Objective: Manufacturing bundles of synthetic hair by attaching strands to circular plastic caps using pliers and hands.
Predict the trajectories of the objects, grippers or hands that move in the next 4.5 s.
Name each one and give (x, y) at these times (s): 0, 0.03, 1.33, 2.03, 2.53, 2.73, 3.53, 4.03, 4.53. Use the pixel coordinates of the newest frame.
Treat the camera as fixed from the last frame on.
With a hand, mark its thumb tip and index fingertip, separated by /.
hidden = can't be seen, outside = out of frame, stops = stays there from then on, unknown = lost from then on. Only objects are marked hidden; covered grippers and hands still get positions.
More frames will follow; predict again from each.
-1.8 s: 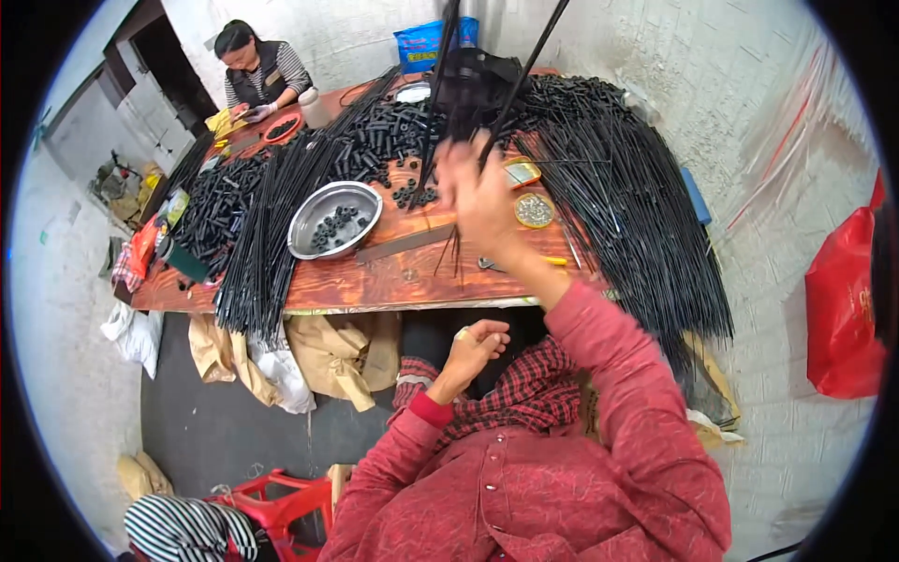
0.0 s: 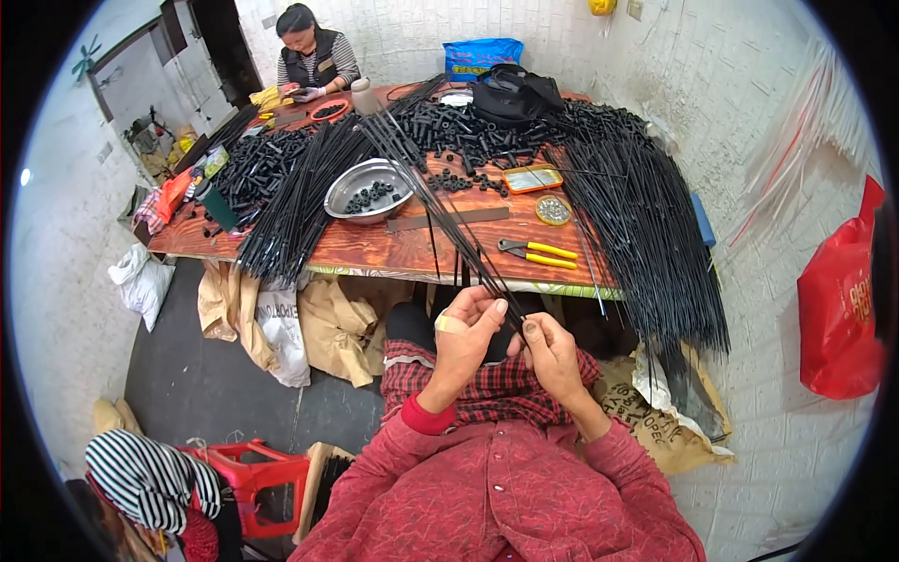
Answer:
bundle of thin black rods: (471, 250) (470, 249) (481, 295) (487, 324) (497, 316) (499, 313) (501, 326) (501, 315) (492, 316)
left hand: (501, 303)/(499, 295) (500, 302)/(498, 294) (482, 303)/(477, 301) (483, 326)/(479, 318) (487, 350)/(484, 328) (477, 369)/(476, 346) (496, 336)/(494, 332) (491, 294)/(503, 296) (484, 280)/(500, 285)
right hand: (527, 325)/(517, 329) (527, 324)/(517, 328) (501, 331)/(495, 333) (505, 339)/(501, 340) (508, 341)/(503, 341) (508, 336)/(498, 342) (509, 342)/(505, 341) (512, 328)/(507, 333) (502, 327)/(493, 333)

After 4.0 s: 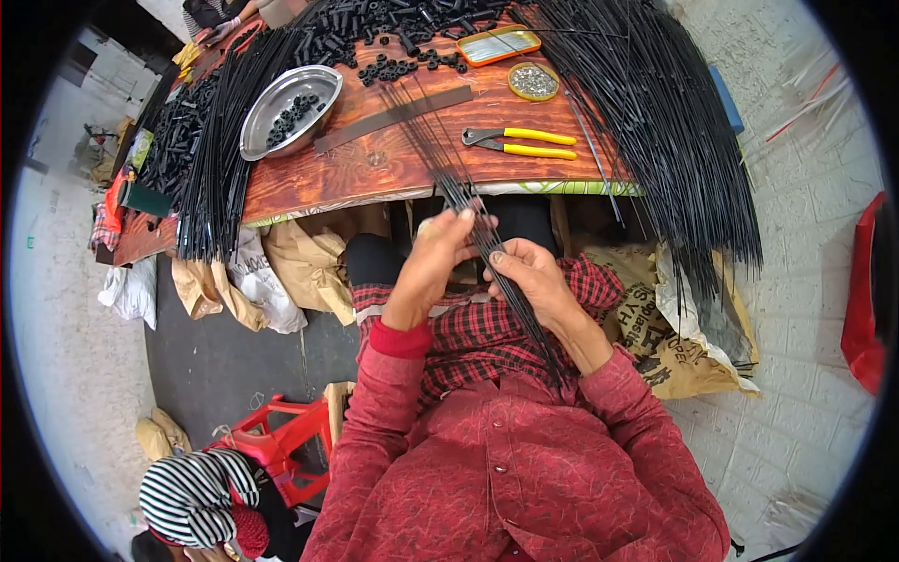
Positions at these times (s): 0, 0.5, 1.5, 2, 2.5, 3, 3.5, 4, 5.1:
bundle of thin black rods: (480, 236) (469, 237) (453, 233) (446, 233) (438, 214) (423, 200) (424, 211) (413, 198) (444, 192)
left hand: (462, 210)/(479, 207) (450, 191)/(473, 192) (446, 194)/(458, 191) (436, 192)/(455, 196) (432, 190)/(456, 201) (402, 197)/(389, 153) (427, 187)/(437, 164) (400, 183)/(415, 172) (462, 273)/(470, 281)
right hand: (497, 253)/(492, 258) (484, 252)/(474, 259) (465, 239)/(453, 245) (449, 231)/(435, 248) (433, 218)/(424, 237) (425, 211)/(415, 233) (424, 211)/(412, 240) (425, 190)/(416, 220) (463, 218)/(452, 245)

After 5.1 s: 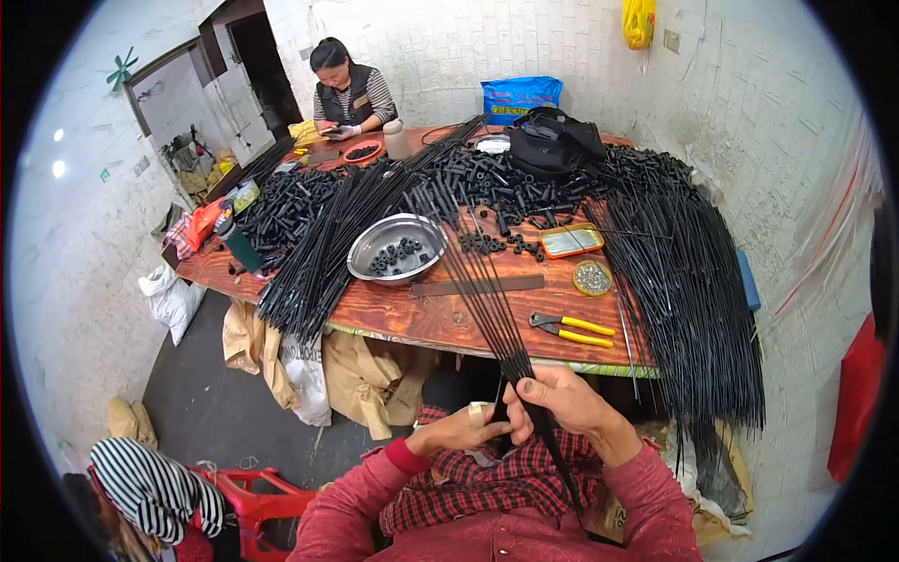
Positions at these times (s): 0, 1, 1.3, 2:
bundle of thin black rods: (511, 358) (481, 307) (482, 292) (467, 350)
left hand: (507, 421)/(511, 429) (495, 285)/(499, 280) (495, 278)/(501, 279) (476, 317)/(503, 295)
right hand: (525, 380)/(510, 397) (498, 340)/(488, 350) (491, 374)/(487, 384) (492, 398)/(487, 398)

